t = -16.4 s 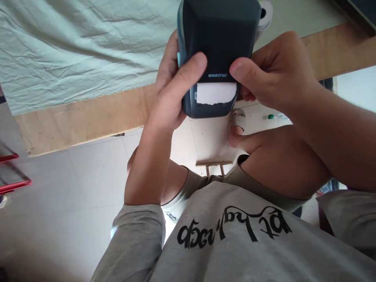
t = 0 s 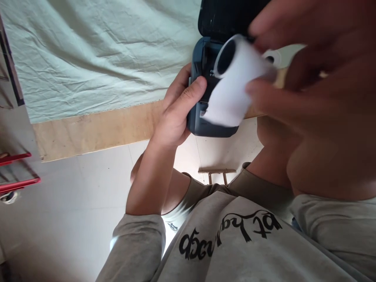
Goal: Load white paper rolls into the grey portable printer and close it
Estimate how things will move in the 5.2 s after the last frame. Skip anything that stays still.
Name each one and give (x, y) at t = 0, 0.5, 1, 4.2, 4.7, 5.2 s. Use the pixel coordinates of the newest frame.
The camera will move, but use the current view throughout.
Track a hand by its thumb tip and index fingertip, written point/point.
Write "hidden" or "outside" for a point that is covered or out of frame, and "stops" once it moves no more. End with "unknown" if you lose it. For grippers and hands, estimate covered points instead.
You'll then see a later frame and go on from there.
grey portable printer: hidden (223, 82) (222, 82) (239, 74) (238, 76) (237, 78)
white paper roll with wide core: hidden (328, 18) (305, 19) hidden hidden hidden
white paper roll with narrow core: (270, 60) (270, 60) (270, 60) (234, 110) stops

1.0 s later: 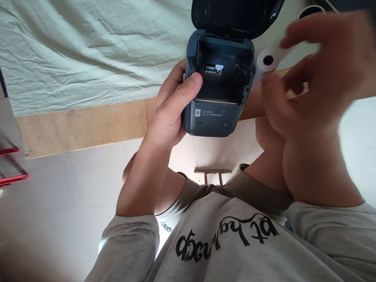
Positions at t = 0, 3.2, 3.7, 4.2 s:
grey portable printer: (219, 81) (237, 73) (236, 75) (235, 76)
white paper roll with narrow core: (266, 63) (231, 111) stops
left hand: (195, 69)/(211, 60) (125, 53)/(155, 95) (128, 66)/(154, 87) (136, 104)/(150, 100)
right hand: (280, 78)/(287, 44) (255, 87)/(260, 20) unknown

